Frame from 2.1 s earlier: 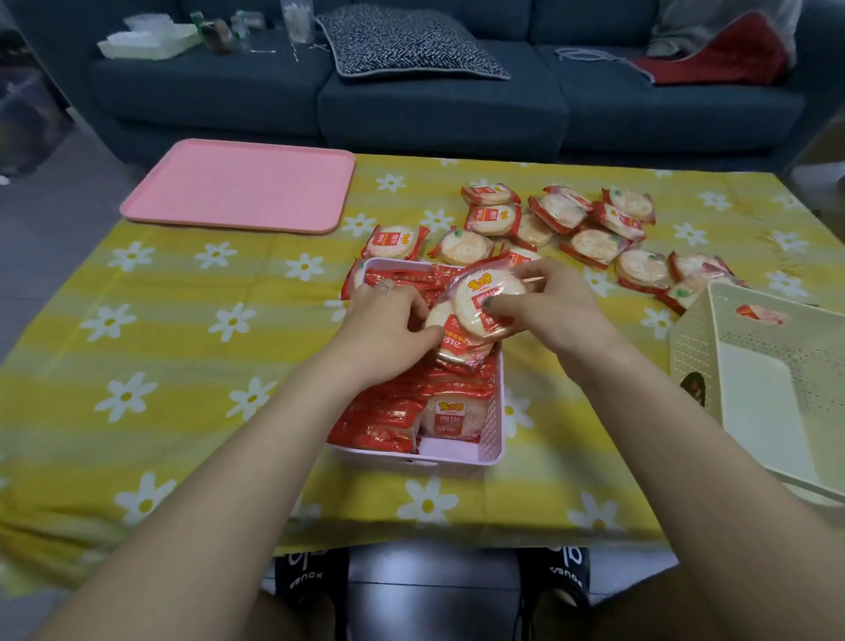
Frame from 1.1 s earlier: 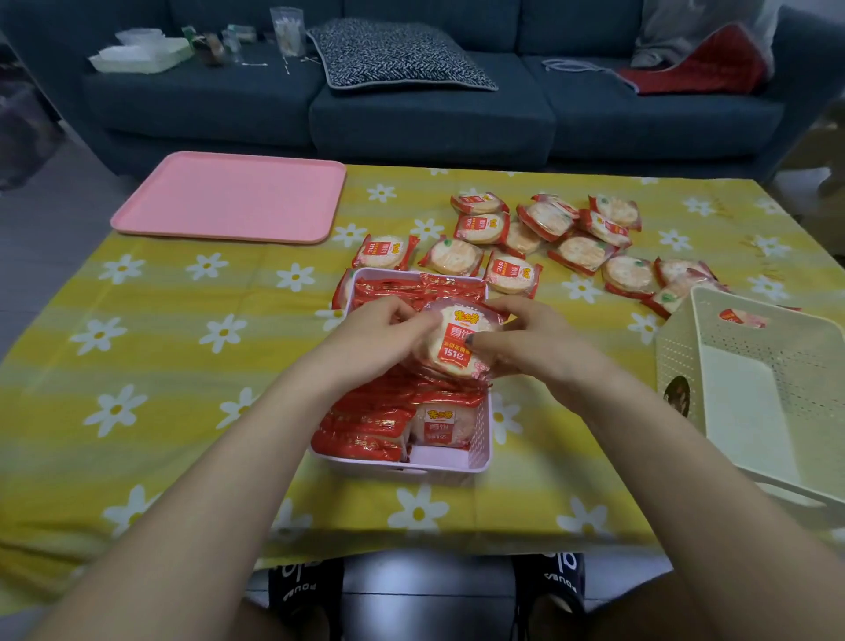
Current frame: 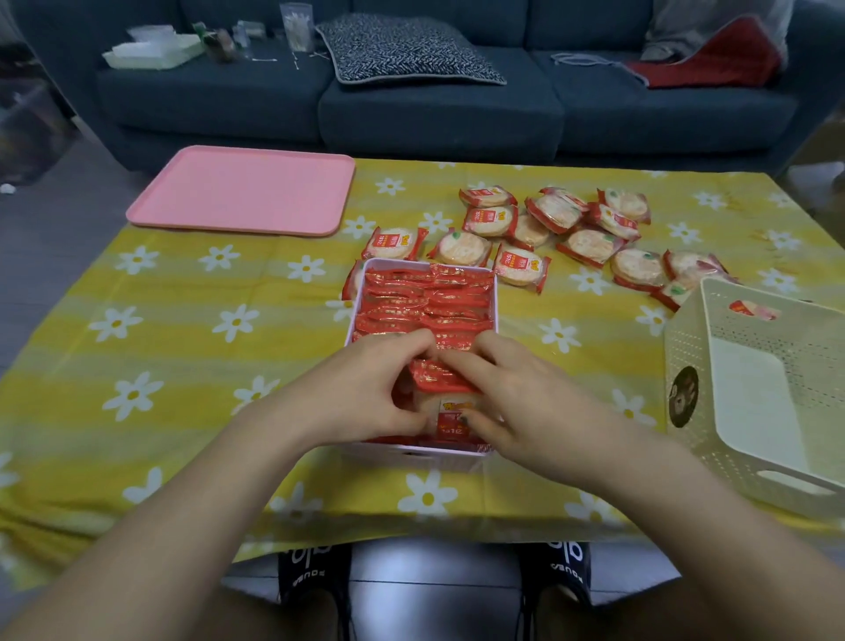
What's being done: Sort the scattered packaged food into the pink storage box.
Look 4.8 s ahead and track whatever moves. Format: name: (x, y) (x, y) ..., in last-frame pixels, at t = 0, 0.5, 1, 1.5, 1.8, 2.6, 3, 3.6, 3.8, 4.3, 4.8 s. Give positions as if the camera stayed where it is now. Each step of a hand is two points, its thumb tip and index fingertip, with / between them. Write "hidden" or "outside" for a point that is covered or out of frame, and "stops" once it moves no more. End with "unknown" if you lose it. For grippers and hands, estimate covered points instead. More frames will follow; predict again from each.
red-wrapped rice cracker packet: (446, 394) (448, 402) (448, 412) (448, 424) (444, 427) (456, 424) stops
left hand: (434, 418)/(430, 378) (433, 418)/(433, 386) (451, 423)/(444, 371) (436, 401)/(433, 401) (440, 385)/(435, 389) (441, 287)/(437, 267) (425, 284)/(429, 267) (434, 283)/(419, 273) (437, 280)/(421, 274) (441, 307)/(439, 293) (425, 277)/(423, 229)
right hand: (465, 411)/(437, 352) (465, 431)/(455, 385) (452, 433)/(465, 381) (461, 407)/(460, 408) (456, 417)/(458, 411) (486, 282)/(480, 258) (468, 294)/(469, 276) (467, 286)/(482, 288) (475, 284)/(484, 284) (448, 319)/(444, 286) (440, 305)/(449, 267)

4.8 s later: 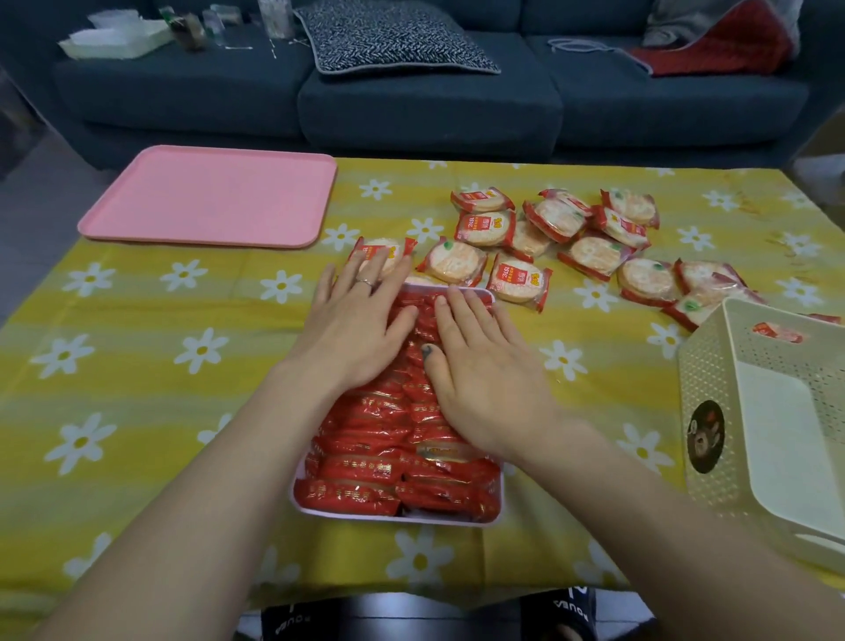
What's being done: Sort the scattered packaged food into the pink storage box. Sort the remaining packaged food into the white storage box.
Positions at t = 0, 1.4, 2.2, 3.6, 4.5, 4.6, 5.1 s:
pink storage box: (403, 403) (410, 395) (414, 394) (286, 384) (227, 375) stops
white perforated storage box: (778, 430) (778, 430) (778, 430) hidden (781, 432) (772, 429) (567, 392)
left hand: (411, 304)/(408, 248) (355, 293)/(351, 261) (351, 289)/(348, 291) (214, 282)/(181, 265) (765, 401)/(728, 374) (752, 398)/(737, 378) (525, 363)/(529, 357)
right hand: (428, 344)/(439, 293) (364, 383)/(393, 328) (457, 294)/(486, 260) (373, 281)/(344, 296) outside outside (642, 340)/(641, 326)

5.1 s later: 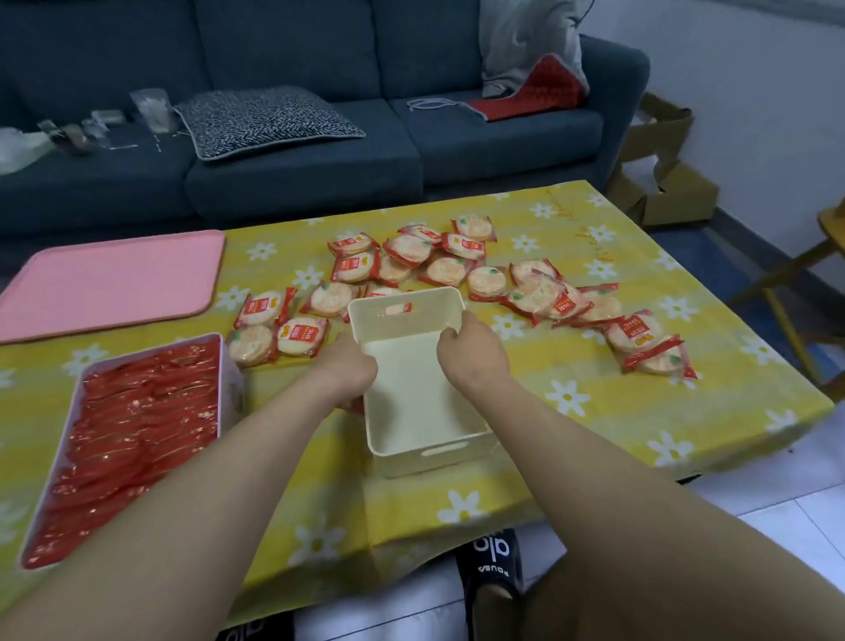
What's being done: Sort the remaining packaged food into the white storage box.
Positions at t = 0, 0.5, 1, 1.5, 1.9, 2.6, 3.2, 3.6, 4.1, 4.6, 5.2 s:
bunch of rice cracker packets: (581, 307) (583, 299) (569, 300) (539, 311) (531, 312) (425, 359) (430, 442) stops
handful of rice cracker packets: hidden hidden hidden (527, 262) (527, 262) (527, 262) (521, 259) (517, 269) (524, 273) (481, 290) (511, 245)
left hand: (370, 364)/(379, 359) (494, 277)/(471, 241) (565, 270)/(519, 260) (547, 258)/(523, 270) (549, 237)/(526, 261) (433, 256)/(446, 312) (443, 235)/(411, 216) (436, 264)/(410, 225) (458, 249)/(423, 246) (438, 280)/(393, 244) (404, 243)/(399, 250)
right hand: (454, 328)/(462, 318) (578, 284)/(595, 280) (604, 279)/(611, 291) (552, 253)/(559, 266) (542, 253)/(541, 263) (436, 269)/(430, 288) (493, 245)/(527, 242) (492, 269)/(517, 253) (526, 249)/(538, 257) (461, 282)/(495, 257) (501, 233)/(507, 238)

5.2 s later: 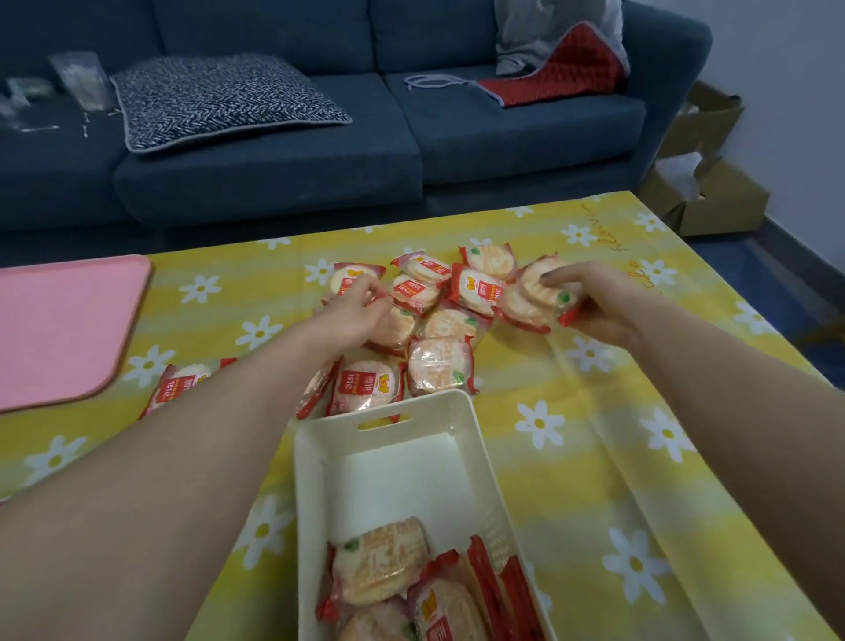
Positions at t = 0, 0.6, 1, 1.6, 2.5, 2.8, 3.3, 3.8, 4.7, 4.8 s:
handful of rice cracker packets: (541, 293) (471, 305) (482, 323) (479, 369) (456, 367) (465, 376) (471, 346) (470, 262) outside outside
handful of rice cracker packets: (391, 324) (415, 291) (421, 304) (389, 326) (370, 391) (373, 391) (387, 377) (358, 305) outside outside
left hand: (392, 297)/(386, 304) (418, 298)/(407, 269) (440, 290)/(394, 283) (410, 325)/(394, 325) (399, 408)/(382, 365) (404, 406)/(377, 394) (414, 372)/(422, 383) (397, 283)/(406, 294) (357, 508)/(365, 486) (363, 509)/(371, 481)
right hand: (535, 288)/(539, 288) (458, 302)/(487, 286) (461, 327)/(472, 319) (474, 380)/(467, 376) (437, 374)/(443, 322) (457, 390)/(454, 364) (463, 344)/(455, 350) (462, 255)/(447, 259) (397, 520)/(406, 486) (393, 493)/(415, 536)

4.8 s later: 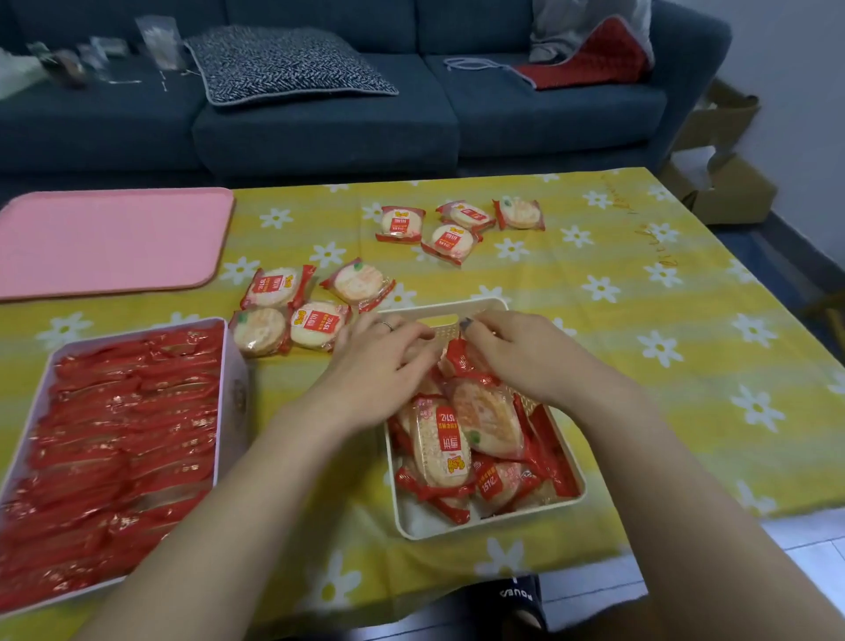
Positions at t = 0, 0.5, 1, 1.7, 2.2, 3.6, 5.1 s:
red-wrapped rice cracker packet: (457, 354) (458, 356) (462, 316) (454, 326) (461, 332) (443, 326) (418, 342)
left hand: (436, 339)/(435, 335) (435, 335)/(429, 352) (478, 310)/(464, 300) (446, 325)/(451, 306) (436, 326)/(427, 311) (410, 341)/(421, 335) (410, 324)/(406, 319)
right hand: (463, 318)/(475, 353) (478, 305)/(496, 344) (485, 270)/(473, 303) (475, 331)/(461, 329) (488, 317)/(478, 309) (474, 313)/(469, 316) (434, 333)/(435, 315)

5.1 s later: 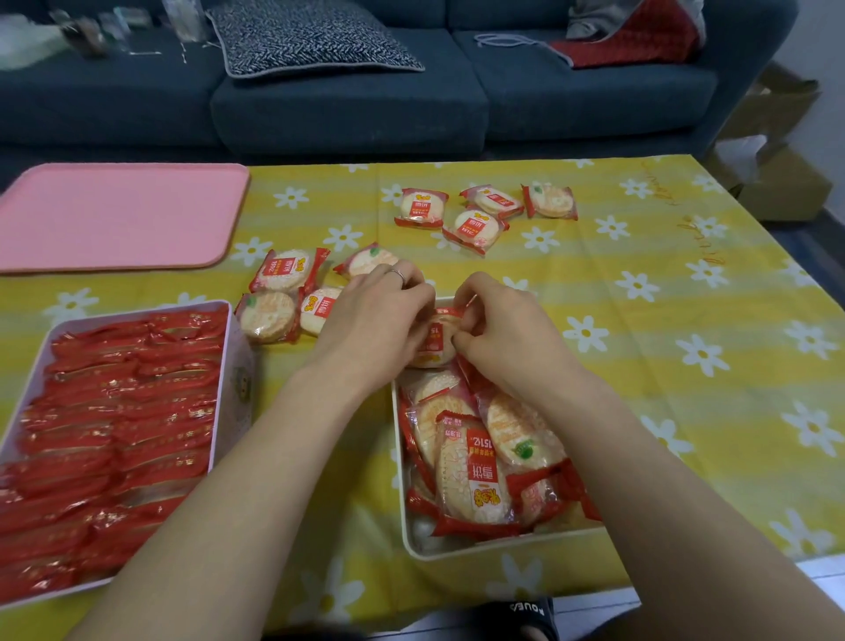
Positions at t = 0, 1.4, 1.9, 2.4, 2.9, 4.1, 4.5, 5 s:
red-wrapped rice cracker packet: (436, 337) (432, 336) (435, 336) (443, 332) (455, 333) (439, 333) (438, 333) (427, 322)
red-wrapped rice cracker packet: hidden hidden (469, 369) (477, 355) (481, 359) (474, 366) (479, 362) (484, 335)
left hand: (428, 316)/(423, 310) (412, 318)/(405, 294) (417, 326)/(404, 290) (431, 335)/(424, 287) (418, 323)/(429, 287) (444, 327)/(419, 286) (434, 319)/(424, 282) (463, 323)/(470, 286)
right hand: (454, 328)/(455, 308) (465, 321)/(432, 297) (472, 335)/(465, 327) (496, 321)/(477, 297) (505, 324)/(495, 318) (476, 374)/(457, 343) (465, 367)/(480, 364) (495, 293)/(480, 288)

